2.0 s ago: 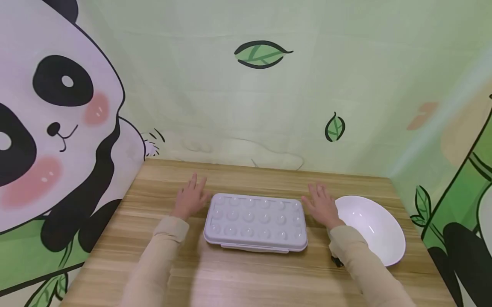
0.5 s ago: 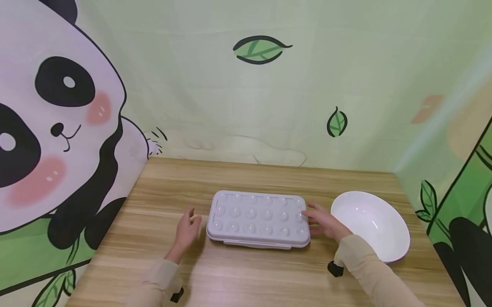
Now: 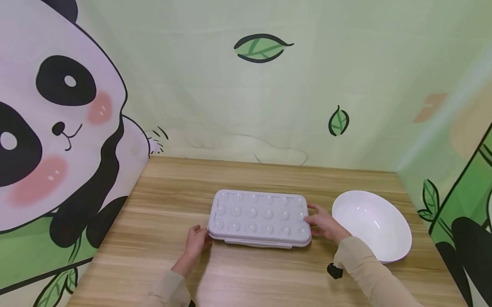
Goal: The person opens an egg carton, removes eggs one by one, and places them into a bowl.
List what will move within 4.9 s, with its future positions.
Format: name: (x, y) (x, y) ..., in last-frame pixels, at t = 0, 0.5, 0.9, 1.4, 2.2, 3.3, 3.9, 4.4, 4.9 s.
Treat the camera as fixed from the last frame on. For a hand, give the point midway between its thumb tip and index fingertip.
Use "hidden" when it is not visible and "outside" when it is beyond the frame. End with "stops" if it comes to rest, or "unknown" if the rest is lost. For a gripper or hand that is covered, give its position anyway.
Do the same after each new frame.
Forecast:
left hand: (205, 221) (220, 235) (228, 233) (228, 232) (229, 233) (254, 236) (249, 239) (212, 228) (208, 218)
right hand: (298, 208) (298, 208) (298, 209) (298, 209) (298, 208) (298, 208) (298, 209) (297, 211) (297, 224)

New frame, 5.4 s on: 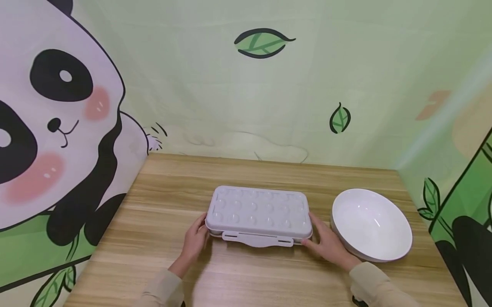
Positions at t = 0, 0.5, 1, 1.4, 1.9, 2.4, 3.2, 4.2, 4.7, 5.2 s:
white plastic egg carton lid: (260, 211) (261, 199) (263, 182) (263, 173) stops
left hand: (207, 213) (206, 197) (210, 182) (214, 176) (217, 179) (218, 179) (219, 180) (213, 190) (213, 203) (214, 207)
right hand: (298, 220) (302, 205) (306, 186) (307, 177) (310, 171) (304, 170) (303, 177) (302, 178) (295, 196) (291, 206)

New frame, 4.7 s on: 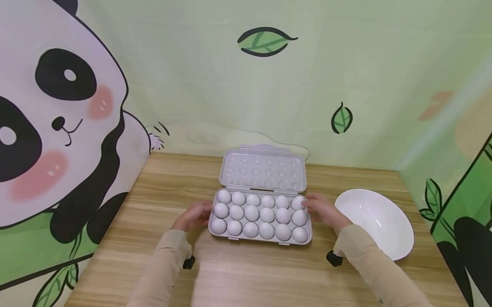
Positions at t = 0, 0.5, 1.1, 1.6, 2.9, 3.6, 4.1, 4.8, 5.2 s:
white egg: (300, 217) (300, 217) (298, 217) (297, 217) (339, 199) (363, 209) (359, 220) stops
right hand: (296, 196) (293, 205) (291, 211) (290, 212) (326, 193) (346, 205) (346, 212) stops

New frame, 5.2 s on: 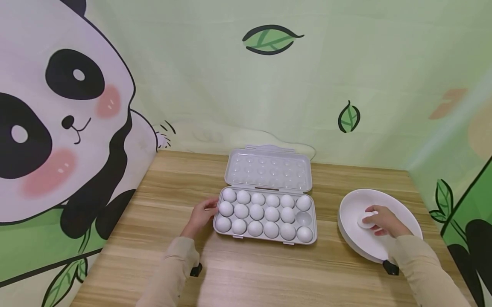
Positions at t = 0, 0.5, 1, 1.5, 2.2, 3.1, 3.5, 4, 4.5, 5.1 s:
white egg: (304, 203) (304, 203) (304, 203) (304, 203) (304, 203) (302, 202) (301, 203) (302, 203) (311, 186) (351, 181)
right hand: (352, 212) (354, 214) (358, 208) (334, 189) (297, 199) (296, 198) (295, 199) (296, 200) (303, 185) (338, 177)

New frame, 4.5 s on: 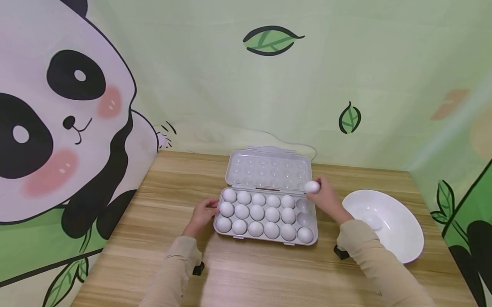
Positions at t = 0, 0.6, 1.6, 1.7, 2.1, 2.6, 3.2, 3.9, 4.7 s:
white egg: (311, 187) (352, 182) (379, 203) (379, 204) (378, 204) (378, 203) (374, 206) (371, 213) (366, 221)
right hand: (304, 186) (338, 178) (365, 198) (365, 199) (363, 199) (363, 199) (361, 203) (356, 208) (347, 188)

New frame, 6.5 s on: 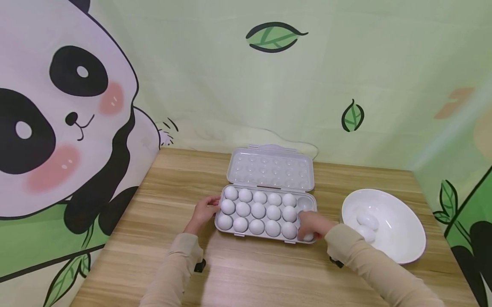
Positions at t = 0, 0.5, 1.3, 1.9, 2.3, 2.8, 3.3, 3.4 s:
white egg: (307, 235) (308, 235) (320, 204) (355, 193) (368, 196) (370, 201) (371, 206) (371, 206)
right hand: (295, 226) (296, 225) (311, 197) (341, 186) (352, 192) unknown

